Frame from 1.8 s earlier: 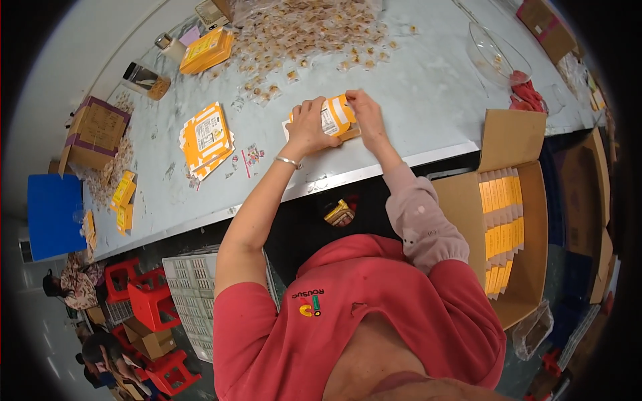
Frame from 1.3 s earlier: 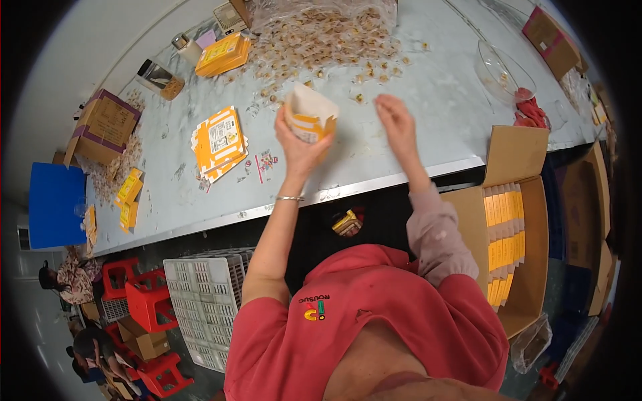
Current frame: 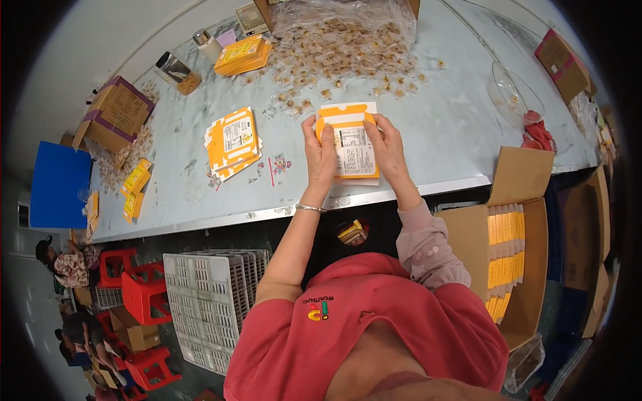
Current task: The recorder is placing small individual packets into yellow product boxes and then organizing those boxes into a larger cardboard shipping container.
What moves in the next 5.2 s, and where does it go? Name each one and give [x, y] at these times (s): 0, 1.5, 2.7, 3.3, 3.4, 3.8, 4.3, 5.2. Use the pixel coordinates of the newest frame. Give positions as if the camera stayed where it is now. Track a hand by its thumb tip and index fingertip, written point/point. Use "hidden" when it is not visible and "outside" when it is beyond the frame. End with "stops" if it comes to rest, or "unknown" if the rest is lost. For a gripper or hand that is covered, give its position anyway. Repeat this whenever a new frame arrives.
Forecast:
yellow product box: [349, 144] [363, 157] [521, 302] [504, 306] [499, 289] hidden hidden hidden
yellow product box: [234, 137] [234, 137] [234, 137] [234, 137] [234, 137] [234, 137] [233, 133] [311, 152]
left hand: [328, 123]/[326, 116] [365, 175]/[344, 156] [466, 209]/[467, 200] [406, 184]/[401, 173] [383, 173]/[380, 162] [235, 152]/[211, 154] [223, 147]/[219, 159] [281, 147]/[282, 153]
right hand: [365, 123]/[366, 119] [394, 139]/[393, 118] [517, 312]/[525, 311] [507, 299]/[513, 293] [505, 285]/[511, 281] [509, 281]/[515, 281] [567, 232]/[572, 224] [326, 126]/[326, 108]

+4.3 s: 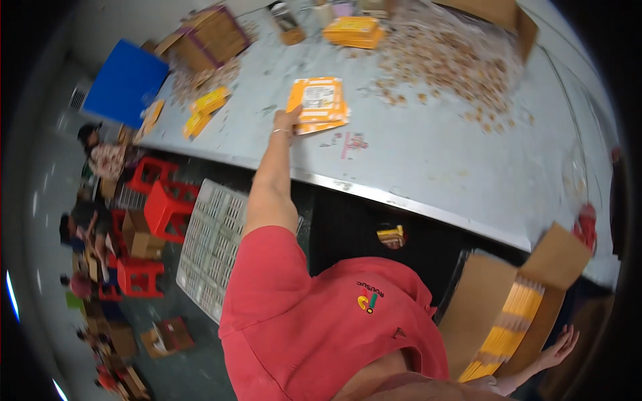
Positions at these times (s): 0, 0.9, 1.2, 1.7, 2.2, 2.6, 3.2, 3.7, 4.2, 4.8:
yellow product box: [317, 98] [382, 145] [386, 152] [398, 141] [404, 144] [403, 157] [400, 172] [412, 163] [410, 160] [386, 164]
left hand: [303, 107]/[294, 116] [363, 127]/[360, 133] [385, 127]/[378, 130] [392, 128]/[388, 121] [401, 143]/[398, 132] [387, 132]/[380, 102] [385, 132]/[399, 137] [401, 135]/[404, 142] [409, 166]/[397, 144] [366, 150]/[370, 142]
right hand: [568, 332]/[576, 327] [410, 126]/[415, 110] [406, 130]/[403, 109] [417, 126]/[425, 127] [410, 110]/[411, 104] [439, 145]/[453, 116] [429, 151]/[425, 148] [436, 148]/[433, 158] [437, 155]/[447, 149] [412, 154]/[417, 128]

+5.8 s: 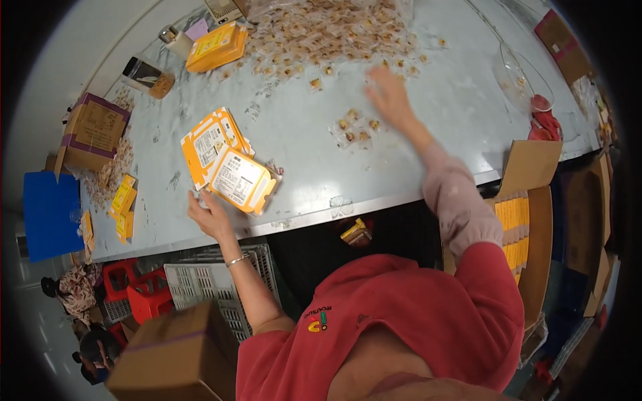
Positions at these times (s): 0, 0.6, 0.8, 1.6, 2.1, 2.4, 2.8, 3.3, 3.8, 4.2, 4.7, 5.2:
yellow product box: [239, 180] [239, 180] [239, 180] [323, 152] [321, 149] [327, 141] [315, 118] [340, 155] [349, 165] [356, 171] [363, 178] [370, 171]
handful of small clear packets: [355, 128] [373, 143] [367, 147] [365, 137] [355, 120] hidden hidden hidden hidden hidden hidden hidden
left hand: [211, 189]/[197, 187] [384, 151]/[383, 133] [341, 153]/[350, 125] [328, 178]/[320, 125] [333, 170]/[309, 126] [340, 174]/[316, 135] [343, 139]/[287, 115] [314, 137]/[309, 125] [343, 175]/[330, 153] [346, 177]/[332, 155] [364, 189]/[339, 173] [372, 186]/[349, 169]
right hand: [360, 98]/[361, 76] [402, 126]/[398, 110] [448, 111]/[444, 93] [374, 158]/[372, 118] [358, 126]/[347, 100] [348, 141]/[329, 126] [349, 114]/[346, 92] [354, 128]/[353, 125] [376, 149]/[373, 135] [375, 175]/[373, 139] [399, 154]/[411, 143] [401, 148]/[411, 131]

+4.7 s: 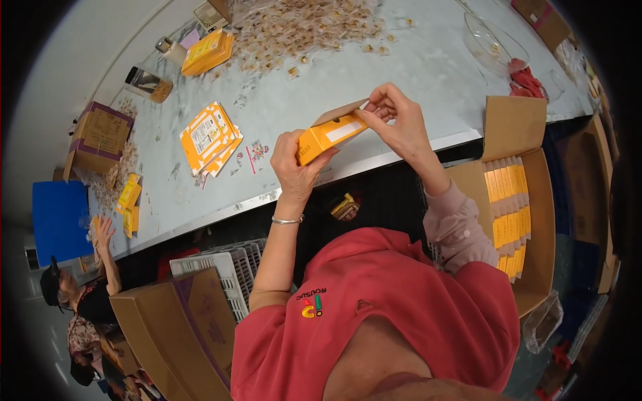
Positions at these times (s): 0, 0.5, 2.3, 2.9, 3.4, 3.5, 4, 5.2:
yellow product box: [331, 135] [339, 132] [521, 248] hidden hidden hidden hidden hidden
yellow product box: [207, 134] [207, 134] [207, 134] [208, 134] [204, 136] [225, 136] [289, 133] [292, 137]
left hand: [335, 147]/[309, 134] [344, 146]/[321, 131] [390, 152]/[387, 142] [205, 136]/[186, 144] [191, 147]/[192, 145] [204, 151]/[205, 146] [261, 139]/[265, 140] [260, 131]/[252, 117]
right hand: [364, 112]/[374, 101] [369, 110]/[377, 95] [521, 251]/[525, 247] [559, 207]/[562, 201] [309, 47]/[306, 27] [292, 61]/[292, 42] [324, 93]/[312, 70] [294, 104]/[298, 100]

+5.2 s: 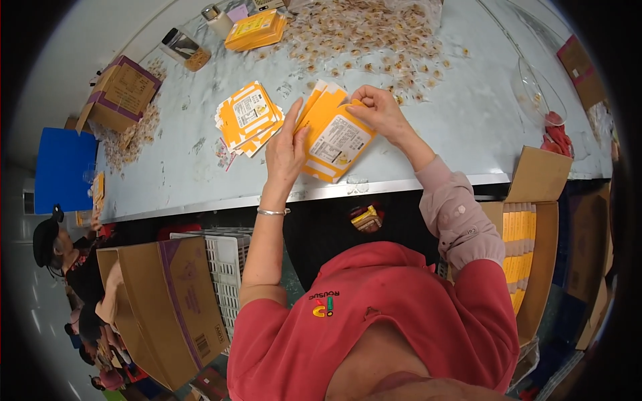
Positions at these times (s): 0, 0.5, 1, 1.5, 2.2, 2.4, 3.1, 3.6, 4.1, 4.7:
yellow product box: [338, 141] [313, 95] [354, 120] [368, 137] [365, 147] [368, 140] [292, 145] stops
flat yellow box blank: [317, 115] [265, 132] [262, 125] stops
handful of small clear packets: hidden hidden hidden hidden hidden hidden [397, 108] [405, 125] [400, 129] [391, 140]
left hand: [306, 127]/[300, 110] [249, 129]/[243, 117] [344, 121]/[339, 114] [341, 127]/[330, 103] [346, 138]/[328, 125] [363, 151]/[343, 128] [274, 148]/[252, 139] [376, 143]/[364, 112] [411, 147]/[410, 133] [264, 166]/[298, 130]
right hand: [347, 108]/[352, 105] [333, 68]/[338, 69] [361, 68]/[361, 62] [395, 121]/[407, 96] [381, 134]/[390, 128] [397, 131]/[398, 119] [378, 118]/[381, 98] [444, 71]/[448, 64] [429, 113]/[429, 101] [436, 97]/[434, 83]

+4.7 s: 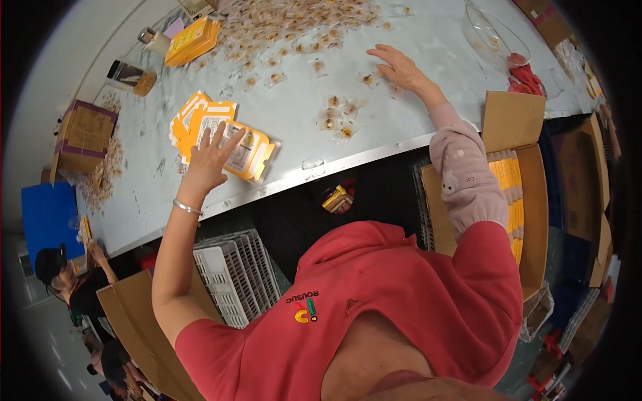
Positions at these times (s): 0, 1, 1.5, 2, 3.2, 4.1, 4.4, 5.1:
yellow product box: [244, 151] [300, 126] [308, 115] [296, 102] [320, 131] [316, 131] [328, 124] [396, 166]
handful of small clear packets: [338, 117] [338, 117] [331, 99] hidden hidden hidden hidden hidden
left hand: [220, 174]/[242, 131] [306, 156]/[293, 104] [317, 141]/[297, 95] [321, 115]/[278, 84] [318, 137]/[298, 117] [322, 142]/[296, 131] [331, 138]/[307, 122] [388, 156]/[388, 136]
right hand: [377, 62]/[371, 49] [384, 109]/[364, 71] [328, 116]/[313, 92] [320, 86]/[318, 70] [347, 110]/[349, 97] [343, 108]/[344, 88] [355, 104]/[354, 82] [428, 160]/[445, 127]

